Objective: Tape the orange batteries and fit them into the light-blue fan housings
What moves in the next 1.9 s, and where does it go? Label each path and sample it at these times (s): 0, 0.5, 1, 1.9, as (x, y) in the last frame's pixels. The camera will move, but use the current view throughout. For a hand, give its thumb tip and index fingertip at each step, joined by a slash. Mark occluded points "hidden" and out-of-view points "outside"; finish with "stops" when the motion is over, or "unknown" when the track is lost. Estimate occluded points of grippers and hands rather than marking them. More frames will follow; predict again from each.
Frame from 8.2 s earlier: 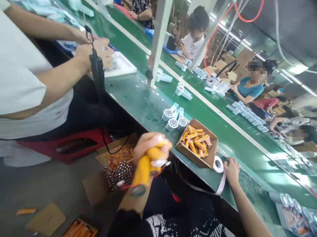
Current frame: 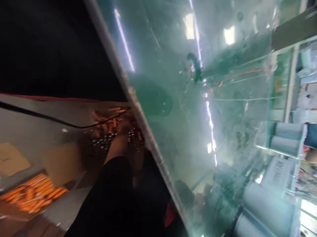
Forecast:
bunch of orange batteries: hidden (119, 161) outside (238, 189)

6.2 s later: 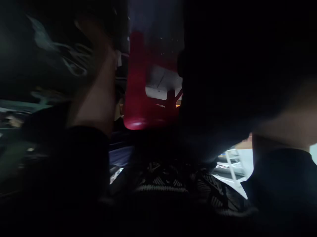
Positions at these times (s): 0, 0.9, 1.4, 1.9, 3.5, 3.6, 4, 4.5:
pair of light-blue fan housings: hidden hidden hidden hidden hidden (50, 235) (62, 221) (62, 221)

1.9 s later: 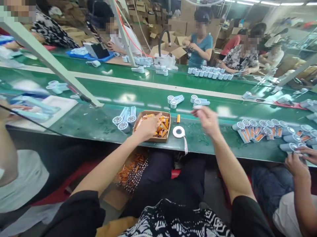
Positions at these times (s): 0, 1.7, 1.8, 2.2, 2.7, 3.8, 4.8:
white tape roll: (179, 132) (179, 132) (179, 132) (180, 134) (167, 139) (162, 141) (179, 138)
orange battery: (178, 119) hidden hidden hidden hidden (174, 137) (222, 138)
light-blue fan housing: (201, 103) (198, 116) (203, 123) (205, 127) stops
light-blue fan housing: (197, 99) (192, 115) (197, 121) stops
pair of light-blue fan housings: (175, 101) hidden (112, 116) (108, 120) stops
right hand: (194, 115)/(190, 113) (189, 120)/(188, 116) (192, 124)/(191, 120) (183, 141)/(186, 137) (183, 135)/(182, 136) (172, 141)/(175, 144) (226, 135)/(224, 134)

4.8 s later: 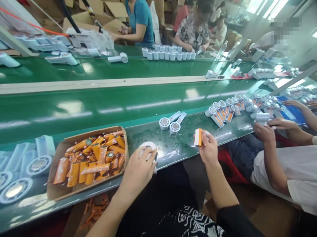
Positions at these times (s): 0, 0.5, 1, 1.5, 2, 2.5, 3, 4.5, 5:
white tape roll: (148, 151) (147, 149) (147, 149) (147, 149) (147, 149) (147, 149) (148, 149) (115, 186) (139, 171)
orange battery: (199, 138) (219, 137) (204, 133) (194, 137) (193, 143) (185, 142) hidden (191, 103) (191, 103)
orange battery: hidden hidden hidden hidden hidden hidden hidden (119, 168) (150, 163)
light-blue fan housing: (177, 124) (183, 126) (183, 135) (181, 137) (186, 140) (183, 140) (183, 103) (193, 99) (193, 99)
left hand: (155, 157)/(159, 149) (179, 129)/(181, 129) (176, 133)/(178, 136) (176, 134)/(178, 136) (178, 139)/(180, 139) (181, 139)/(181, 137) (145, 163)/(142, 154) (104, 202)/(113, 193) (127, 185)/(137, 175)
right hand: (203, 132)/(200, 129) (211, 138)/(207, 134) (193, 138)/(194, 130) (190, 141)/(190, 134) (192, 143)/(191, 137) (186, 147)/(185, 142) (184, 109)/(185, 109) (118, 173)/(124, 167) (144, 174)/(144, 162)

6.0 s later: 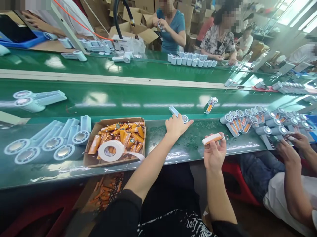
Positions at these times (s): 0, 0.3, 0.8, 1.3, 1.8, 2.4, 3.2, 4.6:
orange battery: (213, 139) (220, 147) (200, 142) (192, 143) (182, 146) (175, 147) hidden (179, 110)
light-blue fan housing: (179, 115) (183, 136) (181, 143) (178, 146) (175, 146) (171, 145) (173, 113) (174, 106)
left hand: (190, 122)/(180, 118) (180, 145)/(180, 138) (172, 145)/(176, 146) (168, 145)/(174, 149) (174, 141)/(176, 143) (171, 138)/(174, 141) (108, 158)/(109, 153) (103, 173)/(113, 160)
right hand: (211, 141)/(218, 134) (216, 151)/(223, 144) (192, 148)/(196, 139) (189, 148)/(191, 140) (183, 150)/(180, 147) (182, 149)/(179, 148) (180, 117)/(180, 117) (131, 135)/(131, 133)

